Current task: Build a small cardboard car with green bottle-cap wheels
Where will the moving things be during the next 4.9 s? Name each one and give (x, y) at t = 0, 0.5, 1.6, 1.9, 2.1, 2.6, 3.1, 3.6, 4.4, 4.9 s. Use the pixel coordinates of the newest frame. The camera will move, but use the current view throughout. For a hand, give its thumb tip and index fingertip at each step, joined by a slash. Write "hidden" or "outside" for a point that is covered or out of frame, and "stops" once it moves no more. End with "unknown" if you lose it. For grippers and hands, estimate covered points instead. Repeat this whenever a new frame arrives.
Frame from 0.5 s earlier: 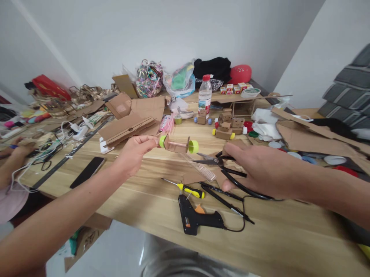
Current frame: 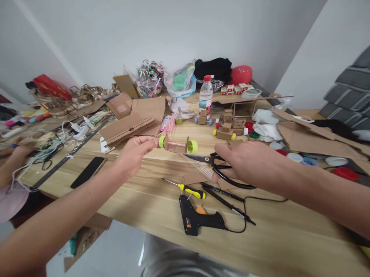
cardboard axle assembly with green bottle-cap wheels: (177, 145) (176, 144) (175, 144) (174, 144) (171, 143) (167, 147) (176, 155) (178, 156) (180, 159) (180, 159)
large black-handled scissors: (217, 163) (225, 161) (213, 160) (212, 162) (223, 174) (250, 199) (280, 192) stops
left hand: (162, 142)/(158, 144) (161, 143)/(156, 144) (162, 143)/(156, 145) (160, 143)/(155, 145) (157, 143)/(151, 145) (157, 149)/(150, 148) (165, 155)/(159, 155) (167, 155)/(161, 156) stops
right hand: (220, 165)/(220, 160) (221, 167)/(225, 157) (224, 154)/(218, 151) (224, 154)/(219, 156) (219, 170)/(224, 165) (253, 188)/(248, 192) (190, 166)/(192, 151) (194, 166)/(191, 158) (198, 168)/(195, 163) (198, 168)/(195, 163)

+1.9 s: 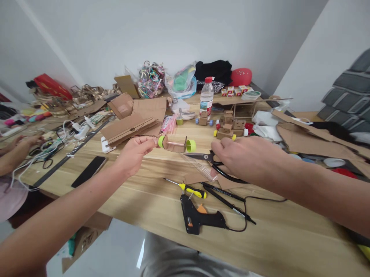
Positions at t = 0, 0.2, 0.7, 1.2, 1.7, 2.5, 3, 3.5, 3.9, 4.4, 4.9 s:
cardboard axle assembly with green bottle-cap wheels: (176, 144) (174, 143) (169, 147) (178, 155) (180, 156) (182, 158) (182, 159) (182, 158) (181, 157) (188, 156) (185, 155)
large black-handled scissors: (214, 162) (225, 174) (252, 199) (256, 209) stops
left hand: (162, 142)/(157, 144) (159, 142)/(154, 144) (160, 149)/(153, 148) (168, 155)/(161, 155) (169, 155)/(164, 155) (170, 157)/(164, 157) (170, 157)/(163, 154) (168, 155)/(161, 154) (168, 154)/(160, 153) (166, 153)/(159, 154) (160, 152)/(158, 157)
right hand: (225, 154)/(220, 156) (220, 170)/(225, 165) (253, 188)/(248, 192) (193, 165)/(194, 151) (196, 165)/(194, 157) (200, 168)/(198, 163) (200, 167)/(197, 162) (202, 166)/(201, 163) (200, 165)/(200, 161) (202, 165)/(203, 155) (202, 166)/(201, 152)

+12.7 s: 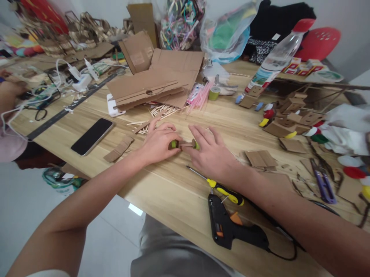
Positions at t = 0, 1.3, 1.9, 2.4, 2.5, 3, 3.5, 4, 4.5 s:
cardboard axle assembly with green bottle-cap wheels: (185, 145) (185, 142) (181, 142) (179, 140) (180, 140) (190, 143) (189, 136) (190, 133) (195, 142)
left hand: (178, 147)/(181, 144) (180, 150)/(181, 133) (174, 146)/(178, 135) (170, 144)/(179, 137) (171, 145)/(179, 138) (181, 144)/(188, 144) (184, 135)/(186, 141) (183, 132)/(187, 138) (187, 140)/(190, 147)
right hand: (189, 154)/(180, 145) (198, 137)/(190, 135) (186, 140)/(182, 140) (184, 138)/(180, 139) (184, 139)/(180, 139) (198, 136)/(193, 131) (206, 143)/(199, 141) (209, 147)/(203, 145) (199, 150)/(200, 135)

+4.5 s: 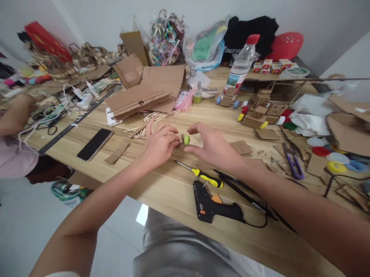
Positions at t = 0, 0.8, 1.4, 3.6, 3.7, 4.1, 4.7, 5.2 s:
cardboard axle assembly with green bottle-cap wheels: (180, 139) (181, 146) (182, 146) (175, 147) stops
right hand: (184, 146)/(184, 133) (190, 150)/(185, 146) (191, 153)/(186, 143) (216, 159)/(211, 156) (201, 153)/(195, 151) (178, 159)/(172, 150) (179, 161)/(173, 151) (181, 161)/(173, 153)

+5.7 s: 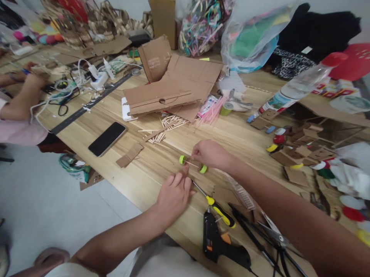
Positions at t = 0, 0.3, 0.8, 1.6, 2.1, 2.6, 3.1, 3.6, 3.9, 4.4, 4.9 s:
left hand: (188, 187)/(188, 182) (190, 189)/(186, 184) (183, 178)/(182, 184) (200, 158)/(189, 162) (198, 158)/(186, 164) (197, 156)/(185, 162) (199, 160)/(187, 171) (198, 157)/(187, 166) (197, 156)/(187, 166) (184, 164)/(177, 172) (179, 169)/(172, 177)
right hand: (192, 156)/(192, 159) (184, 161)/(185, 155) (185, 163)/(186, 158) (197, 158)/(198, 162) (191, 160)/(196, 166) (188, 160)/(200, 167) (188, 162)/(190, 171) (189, 160)/(198, 169) (188, 158)/(195, 166) (186, 159)/(195, 160) (191, 159)/(193, 161)

